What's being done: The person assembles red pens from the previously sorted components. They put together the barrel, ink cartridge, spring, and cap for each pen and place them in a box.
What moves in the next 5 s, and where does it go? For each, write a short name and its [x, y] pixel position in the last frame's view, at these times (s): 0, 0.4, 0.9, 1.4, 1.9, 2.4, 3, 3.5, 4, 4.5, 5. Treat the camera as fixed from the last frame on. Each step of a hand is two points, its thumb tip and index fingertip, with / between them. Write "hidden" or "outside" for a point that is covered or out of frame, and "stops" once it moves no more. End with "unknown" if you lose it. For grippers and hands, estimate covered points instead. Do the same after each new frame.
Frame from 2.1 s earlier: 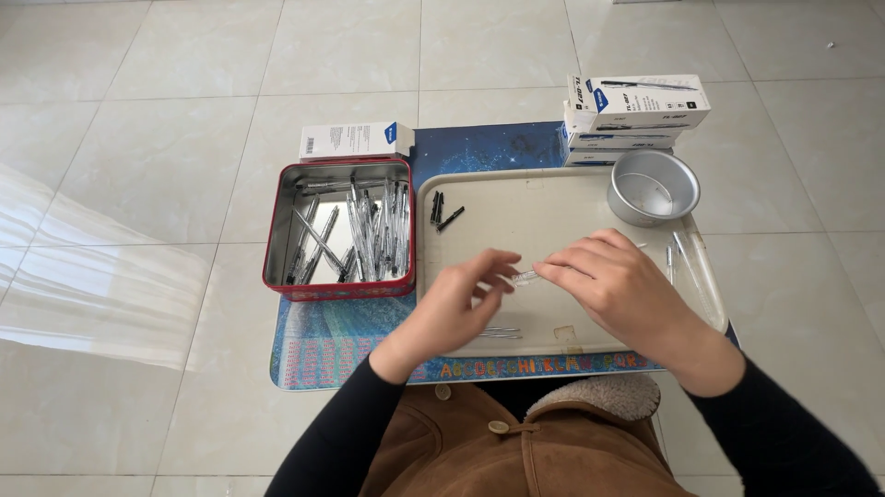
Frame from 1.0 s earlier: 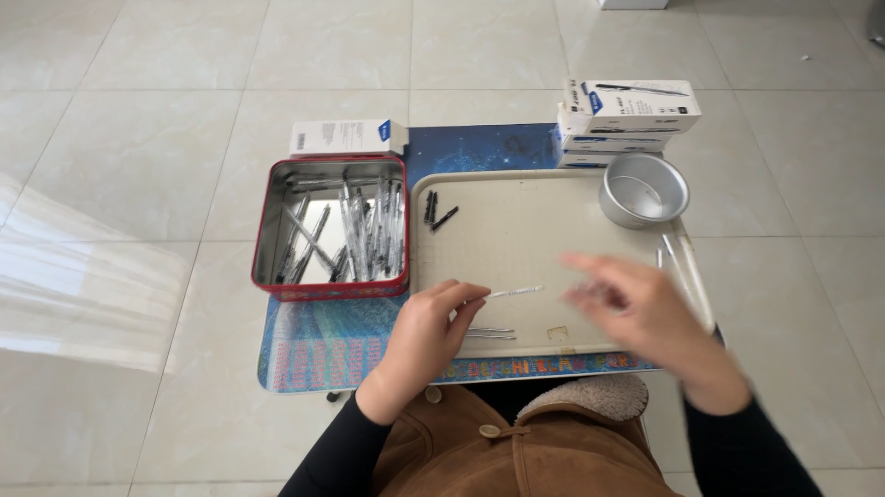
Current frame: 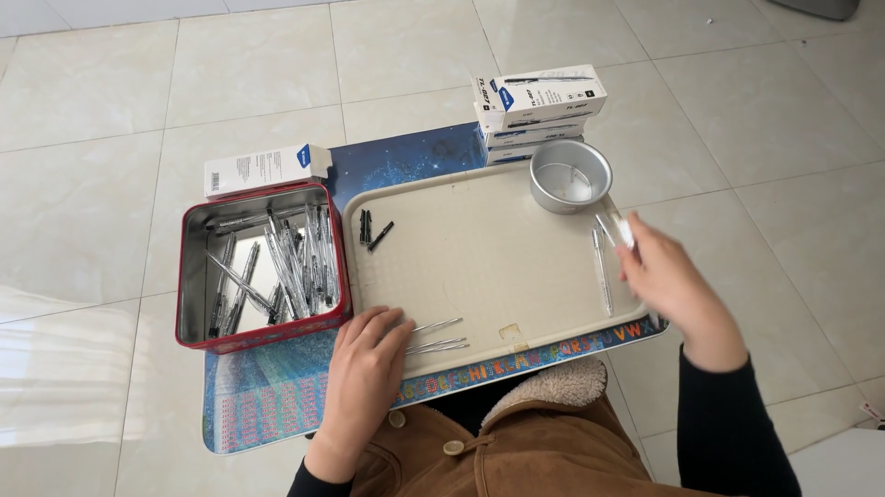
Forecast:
clear pen barrel: [624, 232] [618, 245] [613, 249] [615, 253] [619, 258] [619, 258] [619, 258] [619, 258] [619, 258] [619, 258] hidden
thin ink refill: [429, 327] [433, 332] [425, 345] [425, 345] hidden hidden hidden hidden hidden hidden hidden
clear pen barrel: hidden hidden hidden [266, 253] [462, 332] [478, 324] [482, 324] [493, 313] [501, 311] [471, 313] [492, 299]
black pen clicker: hidden hidden hidden hidden hidden hidden hidden [451, 315] [392, 234] [373, 233] [373, 233]
left hand: [404, 335]/[410, 325] [398, 353]/[415, 328] [293, 276]/[283, 274] [292, 244]/[300, 235] [453, 326]/[460, 300] [456, 326]/[457, 317] [442, 317]/[435, 330] [424, 316]/[420, 323] [398, 252]/[399, 245] [447, 300]/[465, 287] [431, 326]/[440, 324]
right hand: [620, 242]/[631, 203] [606, 256]/[620, 234] [607, 252]/[615, 230] [559, 258]/[560, 236] [497, 316]/[480, 317] [500, 326]/[483, 308] [499, 327]/[485, 310] [503, 316]/[492, 305] [509, 306]/[498, 297] [509, 284]/[493, 297] [538, 271]/[523, 273]

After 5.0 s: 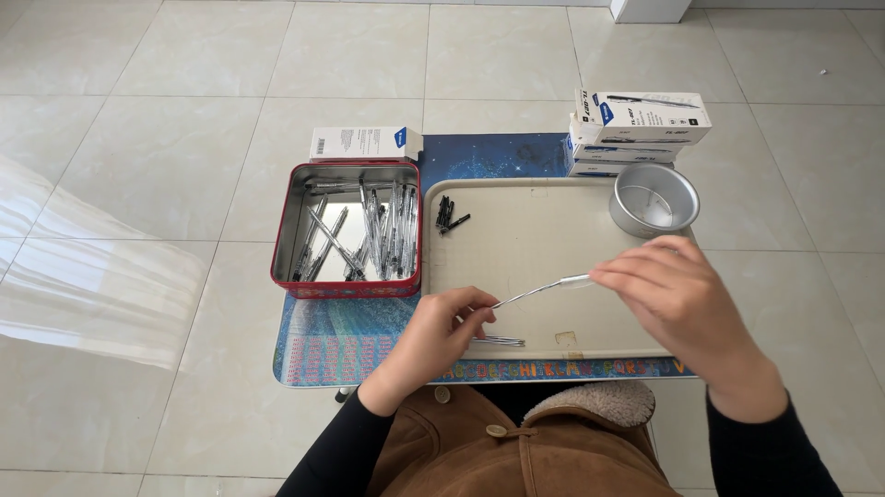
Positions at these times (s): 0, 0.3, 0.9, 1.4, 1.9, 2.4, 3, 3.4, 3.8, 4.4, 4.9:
clear pen barrel: [584, 279] [617, 302] [716, 190] [722, 256] [701, 269] [723, 278] stops
thin ink refill: [523, 295] [529, 303] [502, 298] [489, 308] [497, 325] [508, 328] stops
clear pen barrel: [337, 244] [337, 244] [337, 244] [337, 244] [337, 244] [336, 219] [334, 186] [558, 304] [573, 290] [574, 300] [572, 302]
left hand: [487, 312]/[496, 312] [488, 311]/[500, 307] [458, 305]/[464, 301] [441, 313]/[453, 305] [433, 343]/[467, 324] [376, 248]/[369, 228] [355, 238]/[353, 225] [542, 318]/[554, 322] [526, 303]/[528, 293] [535, 306]/[541, 301] [530, 300]/[525, 307]
right hand: [608, 279]/[593, 278] [584, 317]/[576, 275] [662, 214]/[677, 221] [710, 280]/[703, 269] [693, 266]/[722, 297] [676, 266]/[690, 259] [604, 298]/[600, 266] [565, 305]/[562, 293] [586, 301]/[579, 277] [580, 310]/[581, 285] [580, 307]/[579, 288]

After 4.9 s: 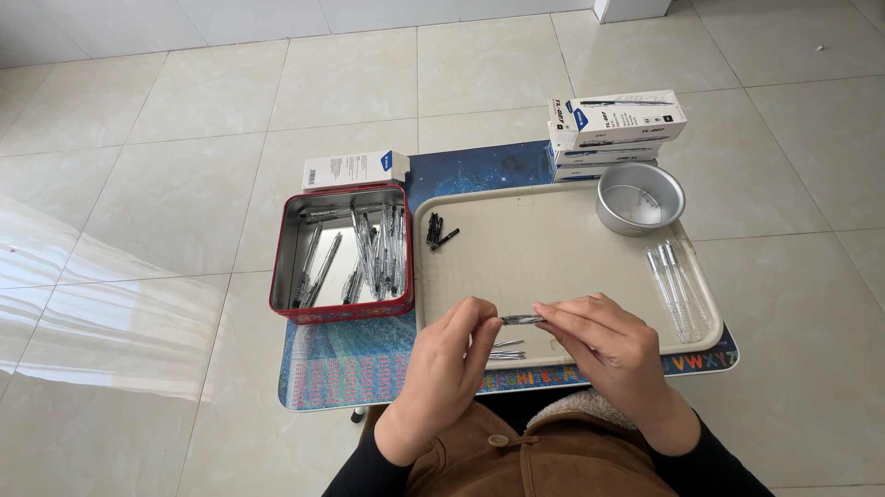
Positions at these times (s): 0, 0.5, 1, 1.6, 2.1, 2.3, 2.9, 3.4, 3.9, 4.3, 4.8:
clear pen barrel: [534, 319] [544, 306] [535, 303] [562, 289] [579, 321] [588, 315] [578, 321] [670, 210] [682, 267] [674, 279] [677, 284]
black pen clicker: hidden [463, 294] [444, 224] [461, 234] stops
thin ink refill: hidden hidden hidden [496, 312] [511, 321] [515, 325] [512, 328] [485, 334] [493, 342] [483, 344] [483, 344]
left hand: [492, 321]/[490, 328] [427, 299]/[431, 314] [457, 254]/[458, 247] [477, 324]/[486, 332] [480, 333]/[493, 332] [485, 334]/[496, 333] [489, 336]/[503, 333] [460, 335]/[468, 332] [462, 352]/[473, 345] [437, 322]/[435, 308] [358, 235]/[345, 217]
right hand: [544, 324]/[538, 305] [551, 319]/[546, 300] [560, 294]/[543, 298] [586, 280]/[573, 275] [557, 325]/[542, 314] [554, 332]/[539, 306] [538, 333]/[533, 332] [661, 217]/[664, 220] [694, 285]/[694, 269] [678, 272]/[693, 274] [571, 291]/[571, 277]

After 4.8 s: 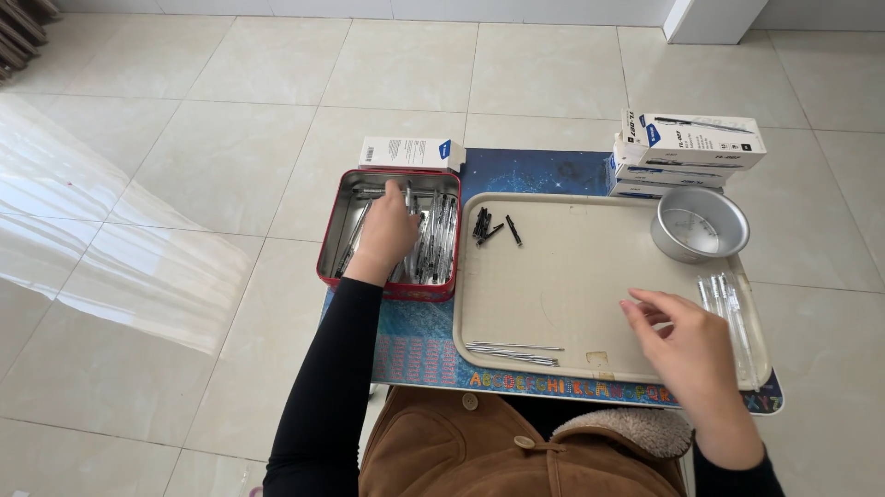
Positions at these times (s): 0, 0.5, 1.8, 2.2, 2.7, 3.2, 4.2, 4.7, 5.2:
clear pen barrel: [408, 204] [566, 299] [581, 306] [595, 314] [626, 301] [589, 305] [632, 315] [767, 239] [774, 300]
black pen clicker: hidden hidden hidden [505, 295] [508, 257] [502, 227] stops
thin ink refill: hidden hidden hidden hidden hidden hidden [569, 317] [555, 315] [539, 333]
left hand: [413, 218]/[402, 198] [557, 306]/[562, 298] [534, 295]/[535, 297] [484, 283]/[490, 288] [499, 283]/[507, 277] [561, 313]/[572, 291] [534, 326]/[546, 322] [517, 320]/[524, 312] [482, 332]/[508, 321]
right hand: [628, 309]/[629, 294] [566, 318]/[565, 283] [581, 319]/[566, 298] [580, 328]/[570, 304] [611, 316]/[602, 293] [613, 309]/[593, 308] [609, 333]/[600, 306] [743, 237]/[739, 247] [774, 311]/[774, 302]

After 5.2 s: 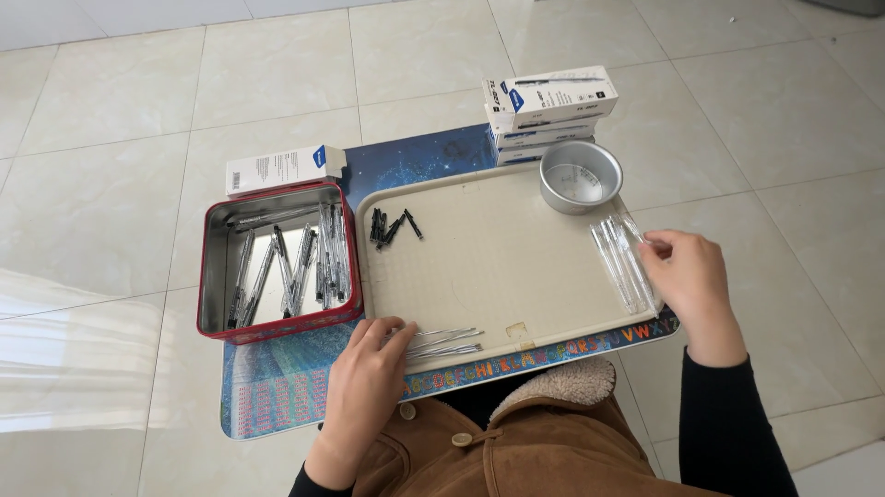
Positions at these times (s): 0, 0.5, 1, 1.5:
clear pen barrel: [636, 242] [627, 259] stops
thin ink refill: [442, 333] [438, 342] [421, 349] [421, 349]
clear pen with black clicker: hidden hidden [301, 234] [265, 207]
left hand: [388, 349]/[410, 330] [376, 374]/[406, 337] [290, 266]/[299, 261] [284, 229]/[275, 239]
right hand: [644, 247]/[644, 239] [638, 238]/[646, 240] [547, 264]/[546, 250] [515, 278]/[511, 266]

